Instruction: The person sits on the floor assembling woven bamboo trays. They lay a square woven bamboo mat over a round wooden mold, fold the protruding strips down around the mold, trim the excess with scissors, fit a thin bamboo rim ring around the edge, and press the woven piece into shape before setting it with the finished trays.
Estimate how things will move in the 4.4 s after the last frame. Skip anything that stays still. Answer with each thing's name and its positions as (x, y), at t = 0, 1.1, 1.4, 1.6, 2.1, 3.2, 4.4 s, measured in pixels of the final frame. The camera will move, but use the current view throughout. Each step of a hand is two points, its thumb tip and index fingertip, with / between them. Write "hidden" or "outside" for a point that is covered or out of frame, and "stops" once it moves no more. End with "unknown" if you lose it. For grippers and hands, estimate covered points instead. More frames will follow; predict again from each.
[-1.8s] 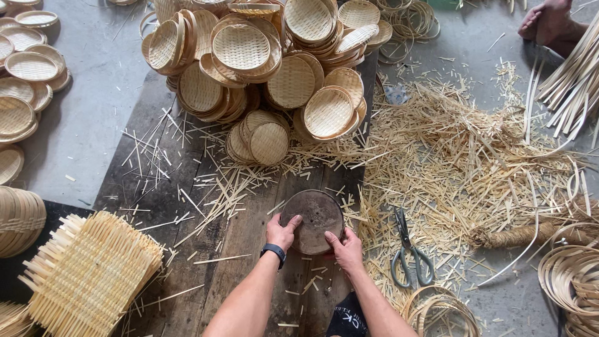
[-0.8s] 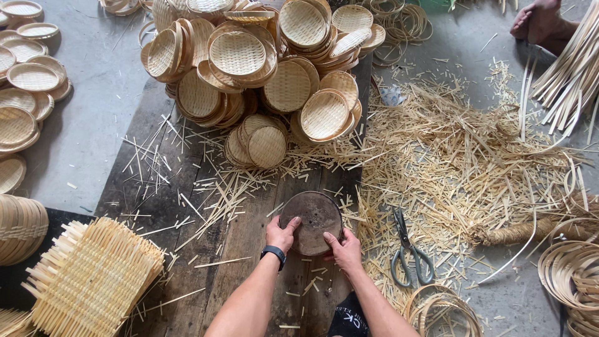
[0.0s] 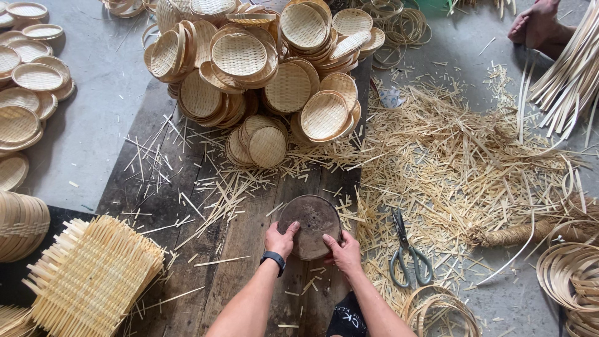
woven bamboo mat: (96, 277) (97, 276) (100, 277) (102, 270) (305, 233) stops
left hand: (298, 222)/(281, 220) (147, 284)/(128, 269) (118, 264)/(121, 266) (134, 228)/(130, 235) (318, 281)/(323, 259) (298, 257)/(305, 218) (361, 276)/(373, 243)
right hand: (325, 236)/(328, 233) (323, 248)/(323, 245) (323, 255)/(322, 251) (324, 256)/(330, 246) (334, 243)/(337, 239) (336, 245)/(339, 240) (423, 310)/(428, 301)

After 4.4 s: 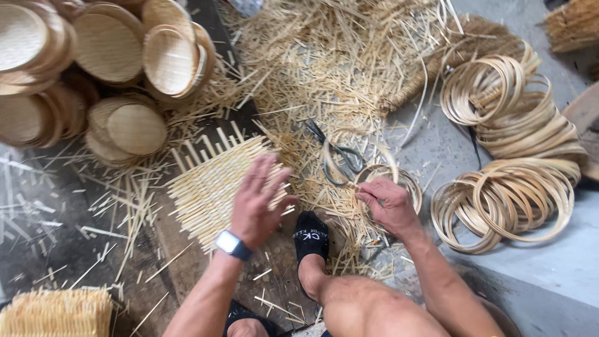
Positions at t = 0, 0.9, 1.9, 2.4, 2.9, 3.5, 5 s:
thin bamboo rim ring: (359, 161) (274, 234) (244, 199) (247, 189) (244, 189) (244, 188) (249, 191)
left hand: (295, 200)/(287, 167) (200, 173)/(228, 203) (192, 183)/(197, 200) (210, 194)/(207, 191) (212, 198)/(207, 197) (212, 199)/(206, 198) (228, 160)/(230, 160)
right hand: (359, 196)/(359, 186) (223, 190)/(235, 180) (274, 143)/(284, 162) (270, 169)/(270, 162) (269, 167)/(269, 162) (269, 168)/(271, 164) (262, 224)/(269, 234)

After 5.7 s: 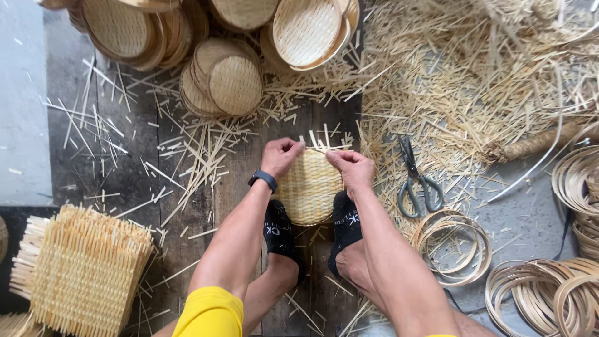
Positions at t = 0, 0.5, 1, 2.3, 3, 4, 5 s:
round dark wooden mold: hidden hidden (312, 186) (314, 197) (324, 201) (319, 200) (319, 199)
woven bamboo mat: (310, 185) (308, 187) (314, 191) (316, 201) (325, 205) (319, 202) (318, 198)
thin bamboo rim ring: (310, 186) (307, 185) (312, 187) (314, 198) (324, 201) (318, 201) (319, 199)
large grey-handled scissors: (415, 177) (415, 177) (415, 177) (357, 217) (377, 196) (376, 189) (367, 185)
left hand: (303, 143)/(301, 148) (309, 159)/(299, 140) (308, 214)/(321, 208) (328, 214)/(321, 174) (335, 221)/(337, 183) (337, 228)/(324, 181) (326, 227)/(333, 185)
right hand: (330, 153)/(333, 153) (333, 159)/(335, 154) (471, 175)/(476, 166) (347, 223)/(352, 232) (387, 204)/(394, 199) (382, 190)/(392, 190) (378, 194)/(389, 185)

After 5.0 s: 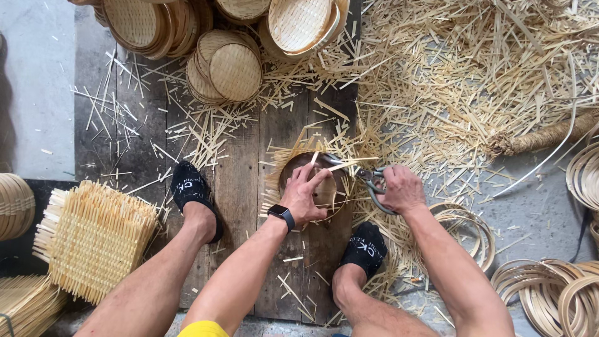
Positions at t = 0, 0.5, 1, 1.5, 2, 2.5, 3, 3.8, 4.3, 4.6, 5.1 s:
round dark wooden mold: (314, 185) (313, 185) (317, 188) (317, 191) (322, 198) (327, 198) (316, 183) (318, 184) (318, 188) (315, 188) (317, 193)
woven bamboo mat: (313, 183) (312, 182) (316, 185) (318, 187) (323, 193) (327, 194) (316, 180) (318, 182) (318, 187) (315, 188) (317, 193)
thin bamboo rim ring: (314, 185) (313, 185) (317, 189) (317, 191) (323, 195) (327, 197) (316, 183) (318, 184) (318, 188) (315, 188) (317, 193)
large grey-handled scissors: (367, 176) (369, 176) (365, 173) (387, 171) (415, 158) (415, 158) (410, 172) (371, 178) (361, 174) (373, 179) (361, 173)
left hand: (323, 214)/(330, 174) (334, 208)/(325, 164) (322, 218)/(338, 179) (318, 177)/(289, 148) (324, 172)/(322, 164) (321, 169)/(293, 144) (334, 198)/(311, 158) (330, 207)/(323, 163) (321, 215)/(332, 172) (333, 206)/(327, 164) (320, 221)/(341, 186)
right hand: (378, 187)/(390, 178) (377, 183)/(392, 175) (378, 185)/(389, 175) (386, 183)/(405, 174) (347, 182)/(348, 176) (380, 176)/(393, 174) (397, 201)/(402, 196) (372, 190)/(391, 182) (371, 186)/(388, 178) (381, 186)/(396, 179) (372, 184)/(390, 174)

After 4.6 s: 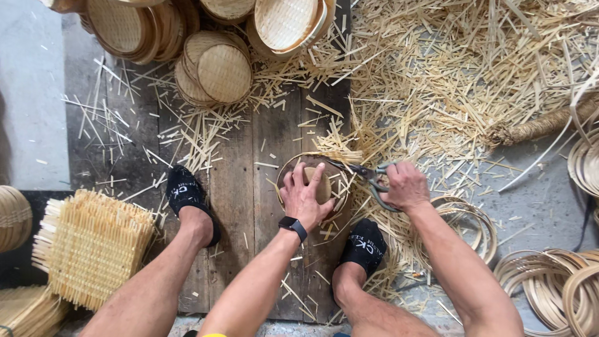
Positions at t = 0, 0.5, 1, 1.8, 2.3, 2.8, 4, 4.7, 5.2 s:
round dark wooden mold: (313, 186) (314, 192) (314, 193) (318, 199) (319, 200) (320, 187) (325, 199) (367, 196) (337, 191)
woven bamboo mat: (313, 186) (314, 192) (313, 193) (319, 198) (319, 199) (319, 188) (305, 192) (276, 169) (128, 128)
thin bamboo rim ring: (313, 186) (314, 192) (313, 193) (319, 198) (319, 199) (319, 188) (305, 192) (276, 169) (128, 128)
large grey-handled scissors: (371, 175) (358, 170) (392, 153) (410, 153) stops
left hand: (331, 204)/(323, 162) (318, 220)/(338, 184) (320, 222)/(336, 185) (313, 162)/(309, 162) (289, 192)/(287, 188) (289, 196)/(293, 199) (276, 176)/(288, 181) (288, 209)/(292, 195) (171, 151)/(170, 141)
right hand: (380, 181)/(394, 174) (371, 180)/(388, 169) (393, 170)/(411, 168) (346, 184)/(351, 184) (350, 200)/(351, 201) (355, 203)/(351, 202) (336, 198)/(338, 184) (395, 201)/(374, 184) (364, 191)/(354, 186)

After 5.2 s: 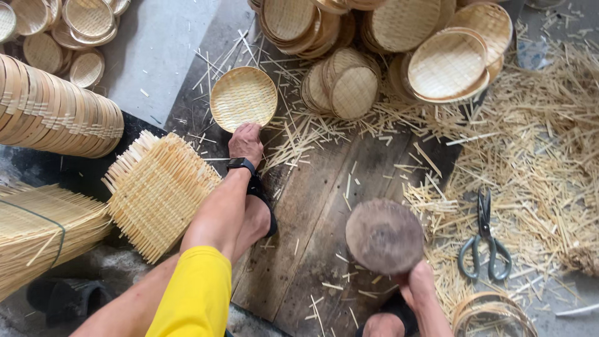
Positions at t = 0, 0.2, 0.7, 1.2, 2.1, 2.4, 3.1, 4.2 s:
round dark wooden mold: (385, 236) (393, 249) (388, 225) (387, 214) hidden hidden hidden hidden
woven bamboo mat: (164, 196) (164, 196) (164, 196) (164, 185) (374, 222) (381, 221) (361, 213) (379, 224)
left hand: (257, 133)/(261, 124) (264, 135)/(267, 123) (226, 181)/(188, 128) (202, 223)/(172, 172) (372, 267)/(390, 256) (347, 213)/(331, 185) (329, 201)/(307, 178) (341, 195)/(319, 163)
right hand: (414, 249)/(403, 239) (424, 263)/(411, 259) (402, 249)/(400, 238) (398, 242)/(387, 244) (421, 240)/(411, 231) (402, 236)/(406, 226) (454, 283)/(466, 283) (516, 335)/(526, 333)

